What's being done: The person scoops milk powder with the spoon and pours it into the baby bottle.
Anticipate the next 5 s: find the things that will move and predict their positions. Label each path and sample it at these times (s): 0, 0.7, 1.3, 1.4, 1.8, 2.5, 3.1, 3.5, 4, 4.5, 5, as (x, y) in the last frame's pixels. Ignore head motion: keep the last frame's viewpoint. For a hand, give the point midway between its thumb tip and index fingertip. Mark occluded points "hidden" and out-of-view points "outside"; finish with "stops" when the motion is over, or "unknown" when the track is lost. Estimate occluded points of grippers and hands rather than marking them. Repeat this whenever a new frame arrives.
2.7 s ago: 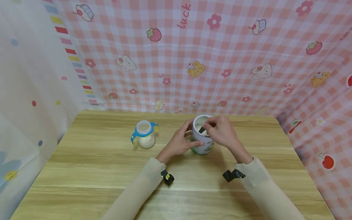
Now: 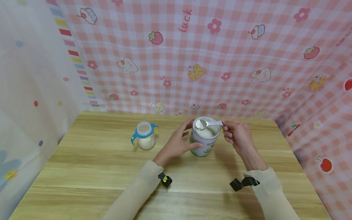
small metal spoon: (210, 124) (200, 122) (189, 119) (186, 119) (178, 119) (164, 120) (155, 120) (152, 123) (150, 126) stops
left hand: (196, 130) (183, 123) (167, 119) (164, 118) (153, 118) (145, 126) (146, 130) stops
right hand: (219, 122) (211, 120) (200, 117) (198, 118) (190, 117) (175, 118) (166, 118) (163, 120) (158, 123) (156, 128) (155, 131)

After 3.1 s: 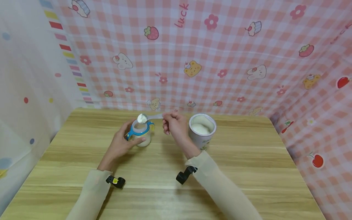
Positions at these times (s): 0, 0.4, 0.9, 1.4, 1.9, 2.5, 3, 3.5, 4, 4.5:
small metal spoon: (151, 118) (148, 121) (146, 124) (145, 124) (144, 126) (144, 127) (144, 126) (146, 125) (147, 124) (152, 121)
right hand: (162, 115) (159, 118) (154, 121) (152, 125) (151, 128) (153, 131) (152, 132) (154, 129) (157, 125) (163, 121)

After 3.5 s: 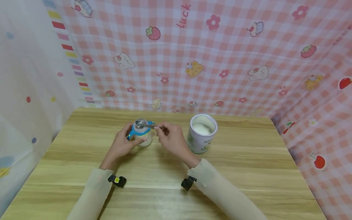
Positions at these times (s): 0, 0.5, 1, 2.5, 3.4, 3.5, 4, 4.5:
small metal spoon: (147, 125) (148, 124) (153, 121) (198, 116) (207, 121) (207, 122) (206, 124) (207, 125)
left hand: (144, 130) (144, 130) (142, 126) (160, 121) (182, 126) (184, 127) (194, 129) (197, 129)
right hand: (155, 129) (158, 125) (164, 121) (207, 117) (214, 120) (213, 121) (209, 124) (208, 126)

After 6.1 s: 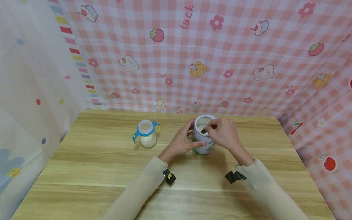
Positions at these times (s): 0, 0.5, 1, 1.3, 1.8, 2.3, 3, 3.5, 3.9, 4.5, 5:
small metal spoon: (205, 131) (206, 131) (207, 130) (209, 129) (209, 129) (210, 127) (213, 123) (208, 121) (201, 119) (186, 115) (171, 114)
left hand: (201, 129) (201, 129) (201, 129) (201, 130) (201, 130) (201, 130) (200, 129) (191, 123) (177, 116) (157, 115) (147, 120)
right hand: (204, 128) (206, 128) (209, 126) (213, 125) (216, 124) (219, 124) (222, 122) (219, 120) (213, 118) (198, 114) (183, 113)

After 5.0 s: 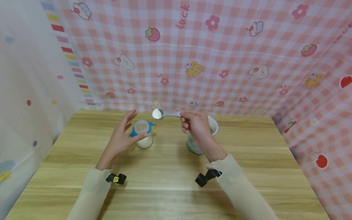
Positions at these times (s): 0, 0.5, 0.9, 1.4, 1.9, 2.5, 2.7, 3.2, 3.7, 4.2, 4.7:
small metal spoon: (167, 114) (156, 117) (153, 120) (149, 124) (147, 125) (147, 126) (146, 127) (146, 127) (147, 126) (149, 125) (158, 120)
left hand: (143, 121) (143, 128) (145, 131) stops
right hand: (179, 113) (168, 117) (164, 119) (159, 121) (156, 123) (153, 127) (153, 128) (154, 129) (156, 127) (159, 124) (169, 119)

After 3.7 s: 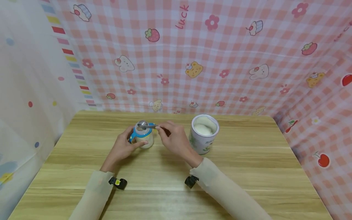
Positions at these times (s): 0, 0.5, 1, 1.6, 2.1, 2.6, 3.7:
small metal spoon: (148, 126) (150, 125) (158, 120) (182, 114) (200, 116) (209, 121) (205, 129)
right hand: (157, 128) (160, 124) (169, 119) (192, 113) (210, 114) (218, 119) (209, 125)

